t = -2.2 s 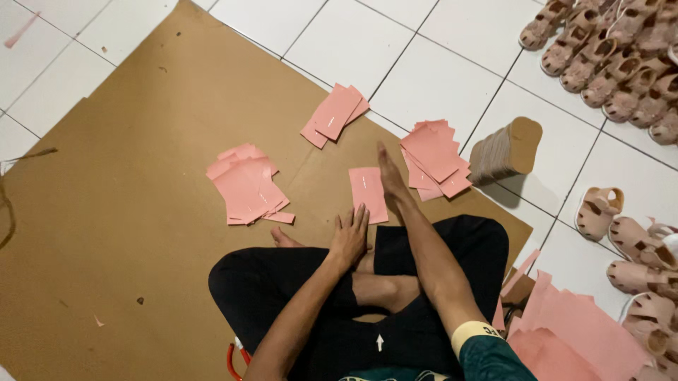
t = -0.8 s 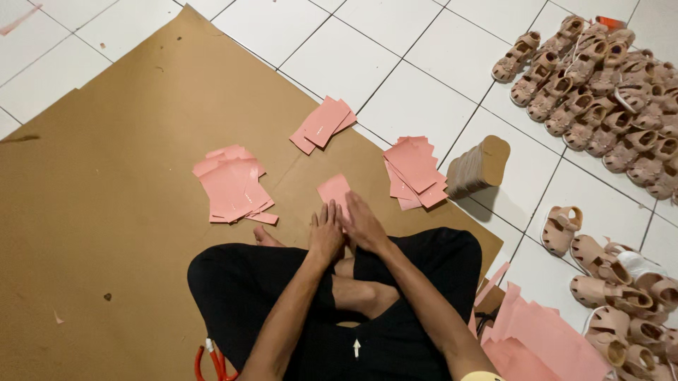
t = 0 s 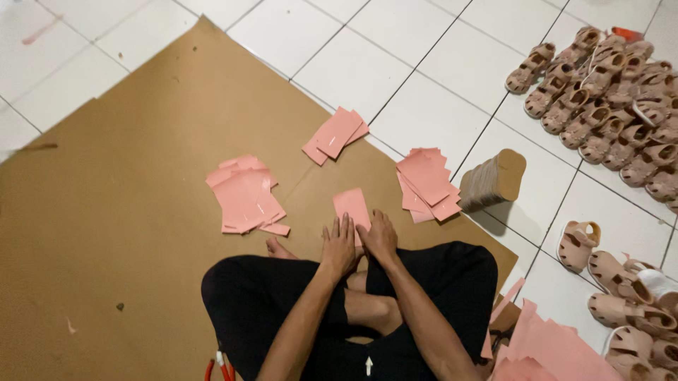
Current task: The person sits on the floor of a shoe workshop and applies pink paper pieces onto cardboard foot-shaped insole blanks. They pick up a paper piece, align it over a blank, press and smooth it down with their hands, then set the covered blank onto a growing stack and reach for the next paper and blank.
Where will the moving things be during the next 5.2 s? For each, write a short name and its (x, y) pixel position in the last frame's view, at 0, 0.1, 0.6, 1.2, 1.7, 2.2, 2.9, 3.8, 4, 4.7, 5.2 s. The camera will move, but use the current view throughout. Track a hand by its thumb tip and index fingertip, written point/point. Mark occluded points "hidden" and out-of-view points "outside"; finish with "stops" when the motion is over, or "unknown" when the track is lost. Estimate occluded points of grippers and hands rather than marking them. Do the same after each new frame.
pink paper-covered insole: (352, 211) (353, 212) (350, 140) stops
pink paper piece: (246, 200) (246, 200) (246, 200) (246, 200) (246, 200) (247, 193) (199, 181) (364, 210) stops
cardboard insole blank: (510, 174) (510, 174) (510, 174) (512, 172) (506, 171) (366, 222) (261, 195) (392, 205) (394, 205) (388, 213) (402, 201)
left hand: (366, 250)/(351, 217) (364, 250)/(351, 216) (350, 236)/(340, 218) (356, 238)/(352, 227) (334, 229)/(329, 219) (267, 207)/(238, 205) (203, 180)/(195, 177) (353, 216)/(338, 190) (360, 215)/(346, 191) (364, 219)/(358, 193) (346, 212)/(352, 191)
right hand: (357, 224)/(373, 207) (355, 227)/(369, 214) (356, 178)/(367, 176) (498, 180)/(524, 171) (491, 178)/(501, 167) (364, 227)/(361, 221) (263, 178)/(246, 187) (391, 197)/(382, 193) (393, 196)/(384, 193) (393, 200)/(388, 198) (402, 197)/(402, 199)

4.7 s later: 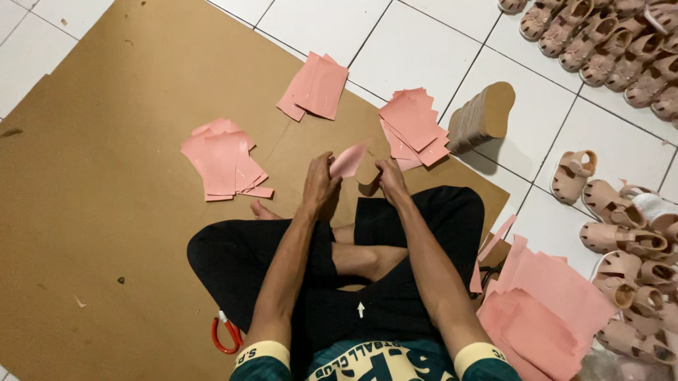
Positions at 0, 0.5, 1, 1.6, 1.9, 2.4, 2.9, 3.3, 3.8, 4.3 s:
cardboard insole blank: (370, 164) (383, 150) (372, 154) (366, 162) (388, 158) (365, 156) (344, 154) stops
left hand: (346, 173)/(336, 147) (326, 168)/(330, 145) (320, 178)/(317, 165) (326, 165)/(321, 155) (324, 161)/(320, 147) (320, 172)/(313, 148) (324, 185)/(323, 163) (325, 181)/(321, 164) (323, 185)/(322, 165) (323, 186)/(322, 169)
right hand: (373, 150)/(369, 149) (382, 146)/(383, 148) (375, 149)/(376, 143) (373, 147)/(364, 143) (400, 149)/(389, 145) (373, 146)/(374, 146) (350, 147)/(359, 145) stops

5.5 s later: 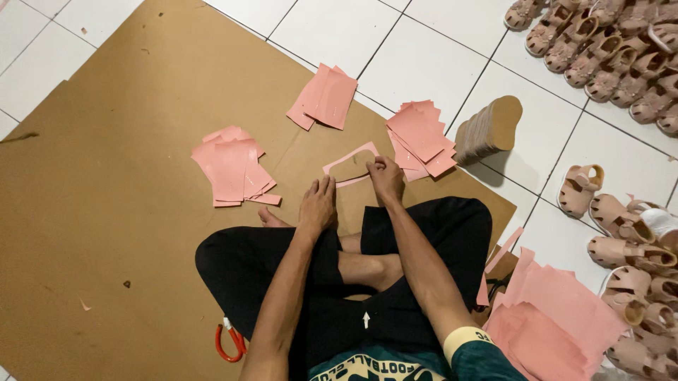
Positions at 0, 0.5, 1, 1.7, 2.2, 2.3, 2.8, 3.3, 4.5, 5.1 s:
pink paper piece: (351, 165) (351, 166) (342, 139) (362, 77) (296, 111) (305, 137) (343, 164) (342, 174) (342, 119) (340, 115)
cardboard insole blank: (352, 166) (352, 167) (354, 148) (359, 88) (299, 113) (306, 139) hidden hidden (377, 73) hidden
left hand: (331, 198)/(333, 172) (346, 193)/(335, 173) (328, 171)/(338, 169) (321, 151)/(333, 137) (310, 144)/(309, 129) (321, 160)/(319, 140) (335, 174)/(331, 153) (335, 182)/(330, 150) (320, 157)/(314, 139) (326, 182)/(331, 153)
right hand: (365, 159)/(375, 156) (361, 159)/(378, 148) (364, 164)/(362, 162) (381, 129)/(378, 116) (379, 139)/(377, 108) (360, 137)/(360, 113) (365, 138)/(368, 122) (367, 141)/(366, 129) (396, 99)/(399, 84) (372, 66)/(365, 56)

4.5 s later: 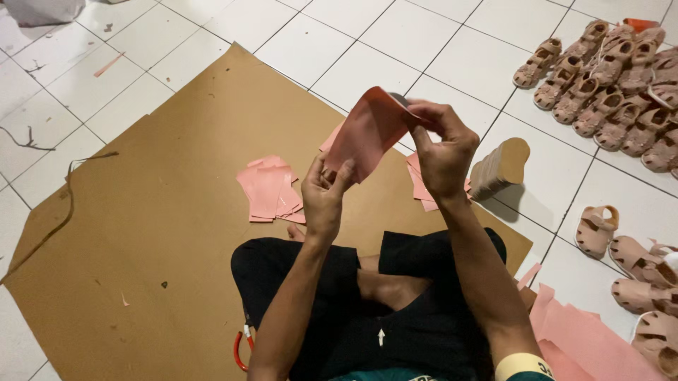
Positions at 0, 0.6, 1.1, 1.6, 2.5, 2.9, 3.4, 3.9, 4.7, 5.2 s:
pink paper piece: (367, 134) (365, 129) (362, 131) (366, 131) (319, 150) (355, 179) (354, 194) (359, 186) (364, 135) (364, 125)
cardboard insole blank: (395, 101) hidden hidden hidden hidden hidden (354, 146) hidden hidden (367, 132)
left hand: (347, 166)/(344, 153) (351, 185)/(356, 164) (358, 174)/(356, 157) (361, 178)/(363, 164) (338, 159)/(337, 150) (360, 180)/(353, 155) (354, 177)/(358, 161) (366, 188)/(363, 180) (301, 153)/(275, 142) (344, 156)/(347, 145)
right hand: (409, 118)/(411, 106) (391, 90)/(386, 84) (383, 90)/(382, 81) (389, 90)/(386, 81) (367, 138)/(364, 124) (372, 150)/(373, 141) (366, 158)/(371, 148) (371, 150)/(373, 142) (413, 141)/(412, 133) (388, 161)/(382, 149)

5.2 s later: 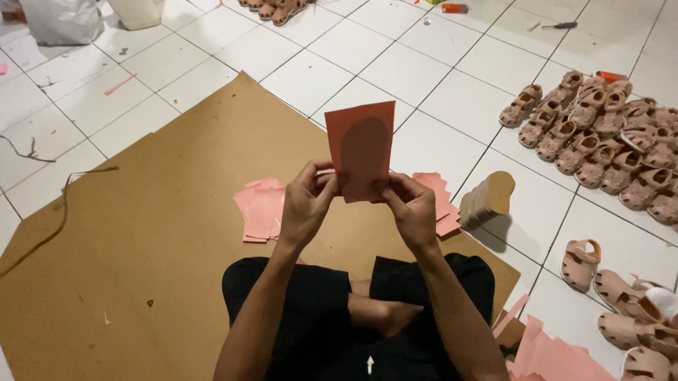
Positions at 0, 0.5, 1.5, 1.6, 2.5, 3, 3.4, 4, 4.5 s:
pink paper piece: (361, 150) (372, 129) (375, 116) (375, 113) (353, 165) (354, 216) (365, 236) (372, 245) (376, 213)
cardboard insole blank: (363, 157) (375, 137) (376, 125) (375, 123) hidden hidden hidden hidden hidden
left hand: (341, 177)/(344, 167) (346, 176)/(353, 166) (355, 181)/(364, 173) (358, 181)/(366, 174) (350, 201)/(351, 191) (327, 222)/(310, 217) (354, 229)/(354, 228) (362, 230)/(359, 221) (345, 219)/(348, 225)
right hand: (382, 184)/(377, 174) (390, 166)/(384, 158) (391, 169)/(383, 160) (393, 168)/(385, 161) (379, 196)/(376, 194) (388, 206)/(384, 203) (394, 199)/(384, 199) (383, 207)/(374, 214) (389, 209)/(393, 216)

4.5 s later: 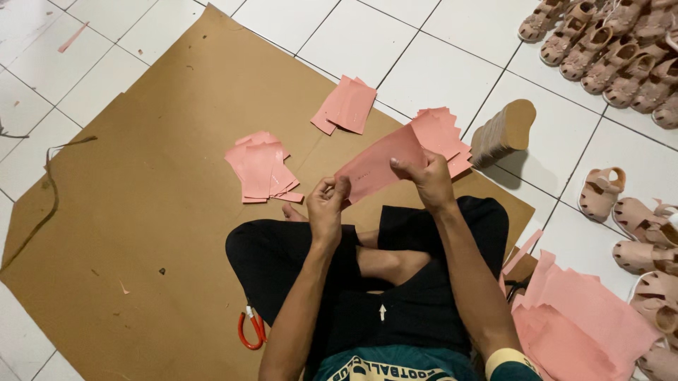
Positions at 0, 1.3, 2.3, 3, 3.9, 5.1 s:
pink paper piece: (379, 165) (370, 153) (362, 162) (377, 134) (369, 166) (356, 153)
left hand: (346, 174)/(350, 180) (351, 181)/(354, 174) (352, 189)/(334, 173) (357, 163)/(357, 154) (361, 202)/(345, 177) (355, 168)/(345, 149)
right hand: (394, 160)/(398, 167) (375, 155)/(377, 167) (372, 158)/(371, 159) (397, 140)/(392, 136) (376, 177)/(394, 164) (406, 162)/(406, 154)

